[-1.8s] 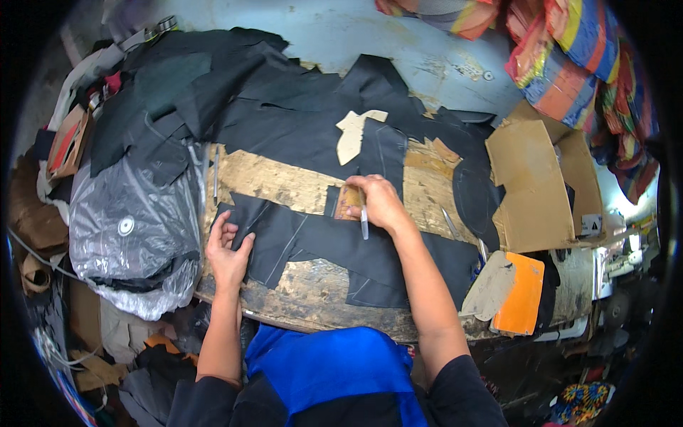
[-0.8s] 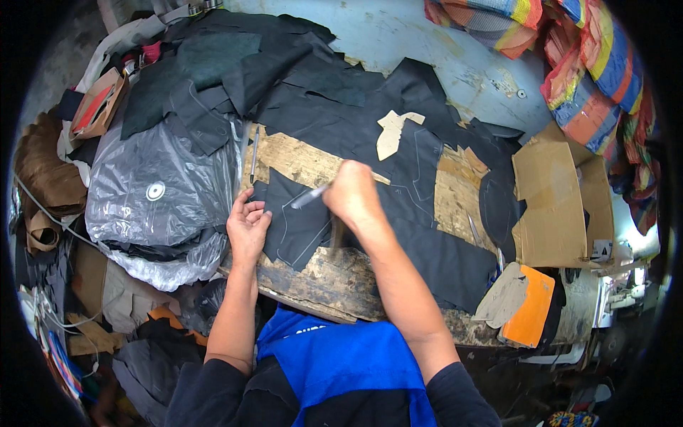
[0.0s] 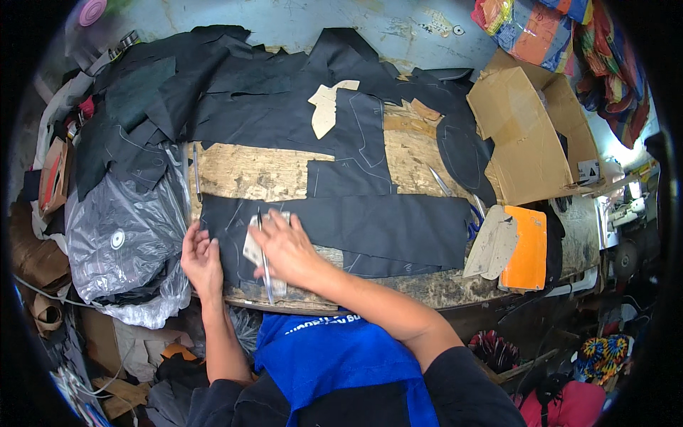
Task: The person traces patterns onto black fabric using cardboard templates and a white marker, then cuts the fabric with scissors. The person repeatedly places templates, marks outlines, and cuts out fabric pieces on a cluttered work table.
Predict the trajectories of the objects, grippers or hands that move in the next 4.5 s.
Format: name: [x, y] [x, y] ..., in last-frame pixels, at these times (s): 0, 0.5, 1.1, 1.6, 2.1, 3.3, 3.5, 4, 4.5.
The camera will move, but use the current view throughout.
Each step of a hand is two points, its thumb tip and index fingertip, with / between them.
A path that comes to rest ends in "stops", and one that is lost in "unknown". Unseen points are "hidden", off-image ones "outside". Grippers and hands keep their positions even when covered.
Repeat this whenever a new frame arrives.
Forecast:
white marker pen: [265, 256] [282, 297] [363, 230] [355, 225] [354, 227] [353, 228] [352, 227] [350, 229] [376, 203]
white and brown cardboard template: [259, 243] [256, 300] [325, 230] [320, 228] [319, 231] stops
long black fabric strip: [336, 225] [321, 230] stops
left hand: [214, 242]/[197, 222] [204, 257]/[193, 246] [208, 260]/[193, 249] [338, 263]/[343, 252] [314, 253]/[319, 227] [340, 260]/[338, 240] [339, 260]/[339, 239] [360, 268]/[337, 233] [378, 275]/[348, 235]
right hand: [261, 275]/[254, 227] [287, 312]/[268, 287] [341, 229]/[339, 208] [341, 224]/[337, 205] [340, 223]/[337, 205] [342, 223]/[337, 207] [341, 224]/[337, 207] [340, 222]/[335, 209] [343, 210]/[339, 209]

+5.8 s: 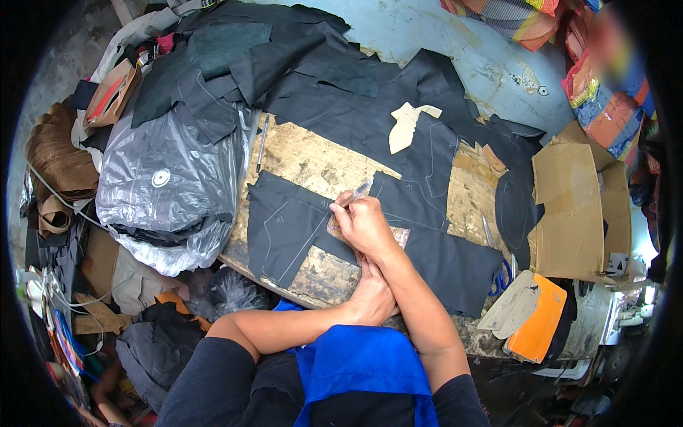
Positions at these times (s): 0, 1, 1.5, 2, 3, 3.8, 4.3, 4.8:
white marker pen: [355, 194] [421, 250] [382, 276] [388, 268] [426, 274] [429, 257] [471, 249] [493, 250]
white and brown cardboard template: [368, 233] [367, 236] [369, 238] [367, 247] [391, 256] [383, 240] stops
left hand: [399, 300]/[399, 270] [366, 262]/[387, 250] [366, 255]/[386, 243] [355, 249]/[361, 222] [285, 231]/[282, 211] [396, 313]/[395, 266] stops
right hand: [332, 207]/[337, 209] [408, 239]/[411, 238] [381, 269]/[386, 267] [376, 265]/[383, 247] [415, 239]/[416, 233] [412, 248]/[418, 229] [458, 223]/[455, 211] [486, 228]/[481, 220]

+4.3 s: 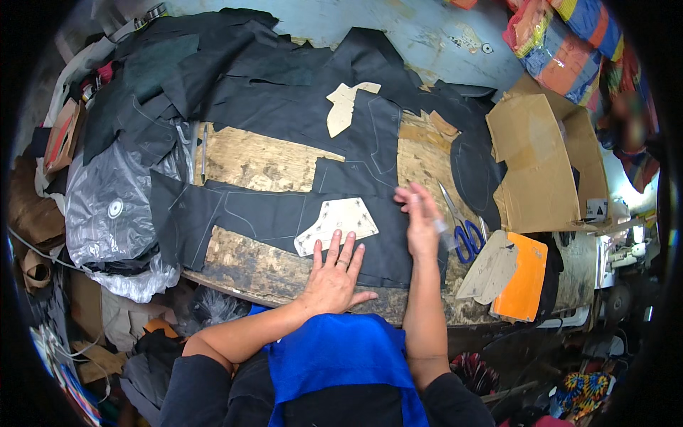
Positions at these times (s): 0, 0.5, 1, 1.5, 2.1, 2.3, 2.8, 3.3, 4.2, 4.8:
white marker pen: [432, 219] [457, 216] [426, 228] [414, 237] [354, 220] [338, 223] [333, 208] [363, 188] [385, 188] [393, 192]
white and brown cardboard template: [337, 224] [340, 223] [342, 223] [347, 221] [353, 217] [353, 219] [355, 219] [341, 220] stops
right hand: [414, 195]/[409, 183] [446, 195]/[440, 187] [407, 205]/[404, 199] [390, 220]/[389, 209] [319, 229]/[320, 229] [312, 235]/[317, 233] [312, 214]/[317, 217] [343, 189]/[345, 192] [357, 190]/[361, 195] [368, 190]/[371, 195]

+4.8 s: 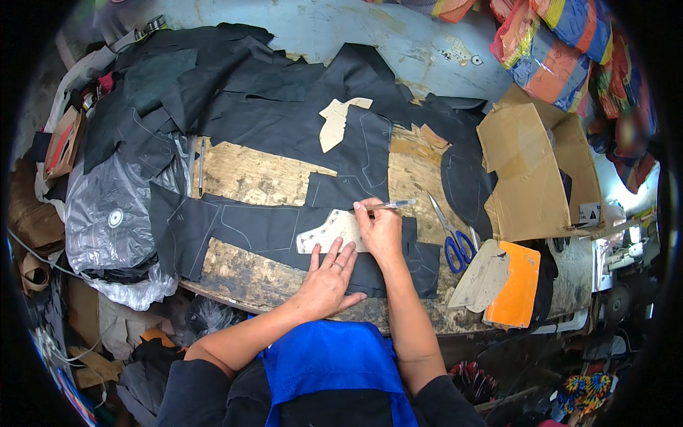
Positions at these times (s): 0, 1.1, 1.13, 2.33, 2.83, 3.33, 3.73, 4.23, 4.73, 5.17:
white marker pen: [384, 205] [353, 250] [365, 248] hidden hidden hidden [398, 225] [393, 224] stops
white and brown cardboard template: [335, 232] [346, 234] [347, 234] [275, 193] stops
left hand: [362, 297]/[351, 253] [344, 210]/[342, 206] [345, 214]/[341, 208] unknown
right hand: [360, 203]/[363, 208] [330, 252]/[333, 253] [339, 252]/[342, 253] unknown

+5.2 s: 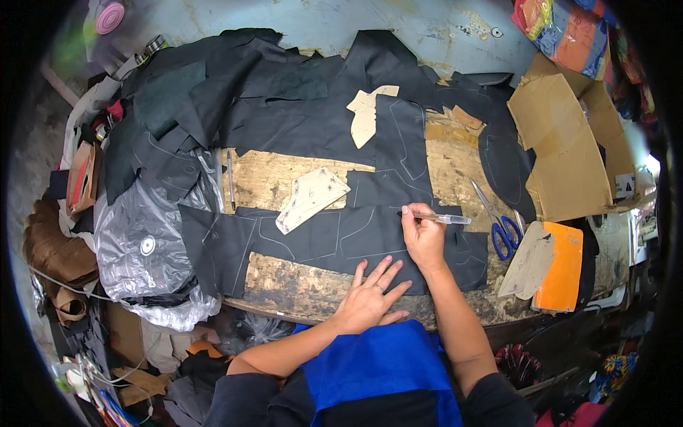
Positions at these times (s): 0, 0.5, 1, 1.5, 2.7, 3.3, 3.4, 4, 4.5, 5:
white marker pen: [435, 217] [434, 216] [435, 216] [445, 205] [394, 239] [528, 302] [551, 306] [557, 306] [550, 296] [457, 176]
white and brown cardboard template: [313, 197] [313, 197] [313, 197] [318, 193] [291, 170] [493, 260] [528, 254] [558, 261] [540, 253] [540, 253]
right hand: [404, 208]/[407, 212] [403, 208]/[406, 211] [405, 208]/[406, 211] [407, 207]/[407, 216] [356, 226]/[348, 219] [512, 261]/[528, 244] [543, 266]/[558, 257] [555, 280]/[568, 275] [560, 272]/[574, 268] [461, 157]/[459, 145]

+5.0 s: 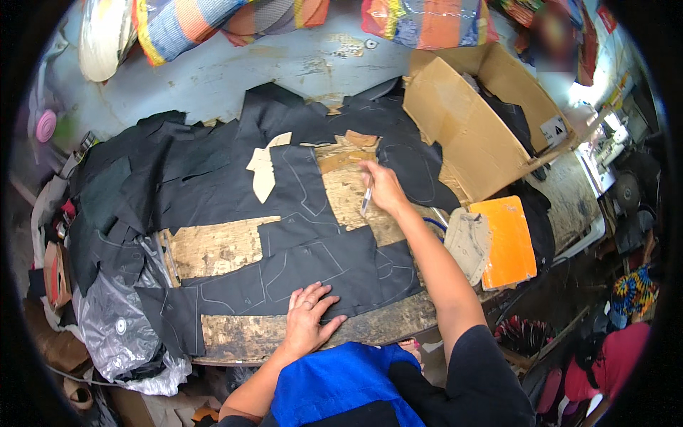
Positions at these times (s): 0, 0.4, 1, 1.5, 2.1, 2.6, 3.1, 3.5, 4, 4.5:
white marker pen: [367, 195] [362, 175] [368, 156] [395, 176] [421, 155] [424, 136] [346, 153] [321, 161] [380, 147] [360, 181]
black fabric piece with traced outlines: [302, 204] [302, 204] [302, 204] [302, 204] [306, 202] [283, 220] [276, 241] [277, 239] [304, 202] [304, 202]
oval black fabric piece: [412, 171] [412, 171] [412, 171] [410, 164] [414, 139] [411, 132] [403, 167] stops
narrow beige cardboard strip: hidden hidden hidden hidden hidden [313, 147] [313, 147] [299, 161] [342, 164] [340, 160]
left hand: [343, 319]/[335, 300] [275, 292]/[243, 265] [275, 292]/[247, 273] [262, 282]/[244, 265] [299, 188]/[269, 166] [274, 234]/[274, 210] [261, 243]/[260, 249] [269, 239]/[270, 238] [266, 192]/[252, 175] [256, 316]/[231, 289]
right hand: [365, 177]/[361, 166] [364, 171]/[366, 153] [360, 149]/[366, 140] [385, 174]/[397, 157] [428, 149]/[423, 142] [426, 128]/[425, 116] [342, 148]/[339, 137] [316, 162]/[310, 149] [371, 142]/[372, 134] [361, 174]/[362, 164]

